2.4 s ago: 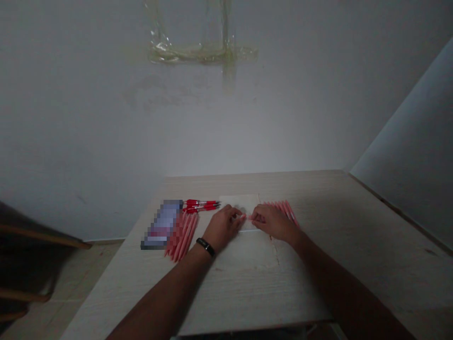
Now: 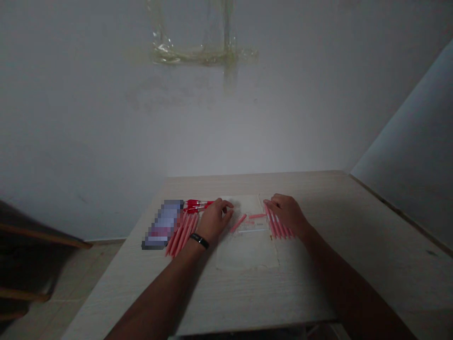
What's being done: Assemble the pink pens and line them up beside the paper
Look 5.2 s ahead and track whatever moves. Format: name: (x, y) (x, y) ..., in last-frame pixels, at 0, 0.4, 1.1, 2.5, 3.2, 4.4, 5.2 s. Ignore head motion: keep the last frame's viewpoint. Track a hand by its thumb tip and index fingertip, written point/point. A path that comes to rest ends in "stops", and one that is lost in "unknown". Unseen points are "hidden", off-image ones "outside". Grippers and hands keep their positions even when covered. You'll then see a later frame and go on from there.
left hand: (231, 211)/(233, 209) (227, 208)/(229, 206) (227, 207)/(228, 205) (228, 206)/(229, 206) (243, 222)/(243, 225) (242, 217)/(242, 218) (242, 220)/(245, 220)
right hand: (266, 202)/(276, 212) (274, 197)/(288, 204) (273, 196)/(290, 205) (277, 192)/(288, 204) (252, 223)/(252, 222) stops

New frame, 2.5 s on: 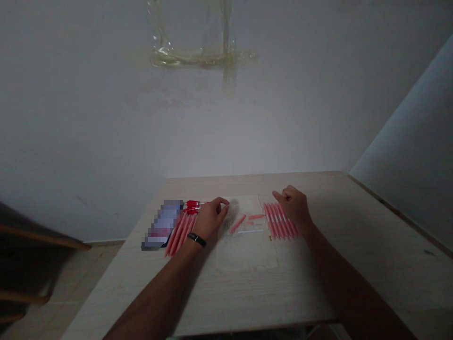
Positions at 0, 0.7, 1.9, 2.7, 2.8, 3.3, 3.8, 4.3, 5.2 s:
pink pen front barrel: (239, 224) (242, 220) (241, 219) (242, 220) (243, 223) (242, 220) (241, 219) (241, 216) (240, 213)
left hand: (228, 207)/(228, 207) (243, 223)/(243, 226) (242, 218)/(241, 219) (241, 221)/(244, 221) (243, 222)/(245, 222) (245, 223)/(246, 221) (240, 218)/(238, 216) stops
right hand: (276, 193)/(287, 204) (251, 224)/(252, 223) (251, 219)/(254, 219) (251, 221)/(254, 221) (249, 223)/(251, 223) (247, 223)/(248, 223) (252, 217)/(254, 217) (255, 215)/(256, 216) (257, 213)/(252, 210)

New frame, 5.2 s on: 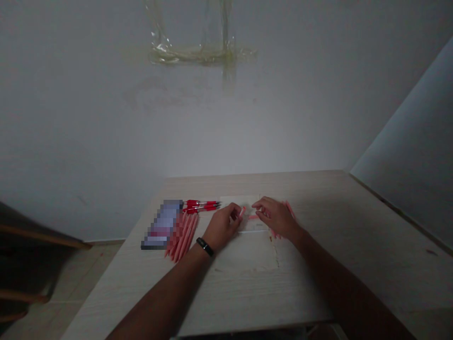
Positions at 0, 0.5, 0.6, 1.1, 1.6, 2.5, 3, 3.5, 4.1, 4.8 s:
white pen refill: (251, 231) (251, 231) (251, 231) (251, 231) (251, 230) (248, 213) (248, 212) (248, 216) (246, 211) (248, 217)
left hand: (240, 219)/(242, 216) (239, 217)/(241, 213) (239, 218)/(241, 215) (240, 221)/(240, 221) (243, 232)/(244, 231) (234, 216)/(240, 217) (235, 216)/(240, 216) (239, 218)/(243, 219) (240, 218)/(238, 213) (239, 223)/(242, 223)
right hand: (258, 213)/(253, 209) (260, 222)/(262, 226) (261, 224)/(263, 227) (263, 220)/(264, 223) (263, 216)/(259, 216) (268, 208)/(262, 207) (267, 212)/(261, 211) (261, 216)/(256, 214) (261, 213)/(260, 215) (257, 220)/(254, 215)

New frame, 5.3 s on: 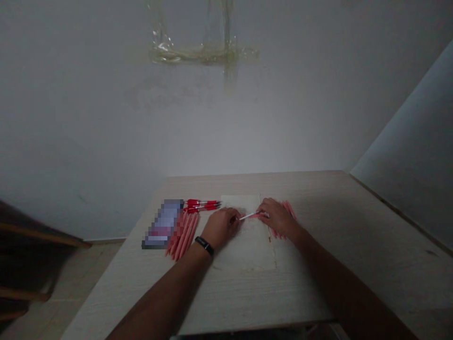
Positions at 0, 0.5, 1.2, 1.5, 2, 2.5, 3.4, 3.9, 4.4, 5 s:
pink pen front barrel: (240, 222) (240, 222) (240, 222) (240, 222) (240, 222) (236, 221) (237, 213) stops
pink pen rear barrel: (261, 213) (264, 206) (261, 208) (259, 211) (252, 218) (252, 218) (260, 207) (261, 208) (263, 206) (264, 208)
left hand: (240, 220)/(240, 222) (240, 218)/(235, 219) (238, 220)/(236, 220) (239, 221)/(238, 221) (242, 223)/(246, 218) (244, 219)/(244, 205) (235, 217)/(238, 216) stops
right hand: (259, 217)/(259, 216) (266, 206)/(266, 207) (266, 209)/(264, 208) (261, 213)/(261, 213) (253, 220)/(254, 220) (252, 219)/(252, 218) (263, 212)/(258, 210) (264, 212)/(259, 210) (267, 211)/(261, 209) (268, 209)/(264, 209)

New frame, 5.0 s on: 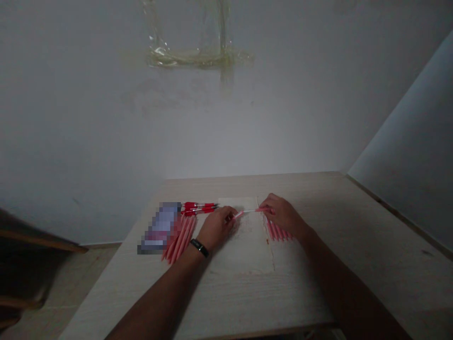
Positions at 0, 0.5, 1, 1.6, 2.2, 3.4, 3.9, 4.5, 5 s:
pink pen rear barrel: (262, 210) (255, 215) (257, 214) (255, 213) (255, 214) (254, 215) (247, 205) (220, 213) (221, 216)
left hand: (234, 221)/(237, 218) (237, 222)/(243, 221) (236, 221)/(241, 220) (235, 220)/(240, 219) (235, 219)/(240, 219) (237, 219)/(240, 219) (243, 224)/(242, 221) (242, 219)/(238, 217) (245, 220)/(239, 219)
right hand: (265, 211)/(261, 211) (259, 214)/(254, 215) (257, 216)/(254, 210) (259, 215)/(259, 213) (257, 216)/(259, 215) (255, 216)/(261, 220) (255, 213)/(255, 213) (255, 218)/(253, 218) (255, 218)/(253, 218)

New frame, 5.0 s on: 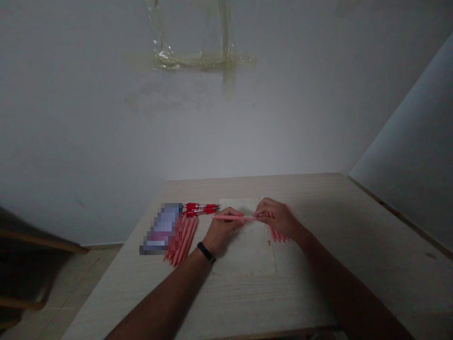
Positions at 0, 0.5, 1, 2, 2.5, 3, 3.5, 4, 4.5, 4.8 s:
pink pen front barrel: (243, 218) (245, 219) (245, 219) (258, 217) (258, 219) (257, 219) (255, 211) (241, 209) (228, 207) (228, 207)
pink pen rear barrel: (223, 217) (225, 216) (224, 214) (269, 204) (267, 207) (267, 207) (271, 203) (262, 212) (248, 209) (249, 210)
left hand: (247, 221)/(241, 220) (247, 222)/(242, 220) (247, 222)/(243, 219) (248, 245)/(249, 222) (245, 247)/(248, 223) (245, 248)/(248, 223) (247, 244)/(249, 224) (245, 217)/(248, 217) (235, 208)/(239, 207) (234, 208)/(238, 207)
right hand: (257, 219)/(255, 219) (257, 221)/(256, 221) (256, 223)/(254, 221) (261, 209)/(263, 215) (258, 213)/(259, 222) (259, 213)/(258, 222) (262, 207)/(264, 208) (253, 215)/(256, 213) (257, 213)/(254, 210) (259, 213)/(258, 213)

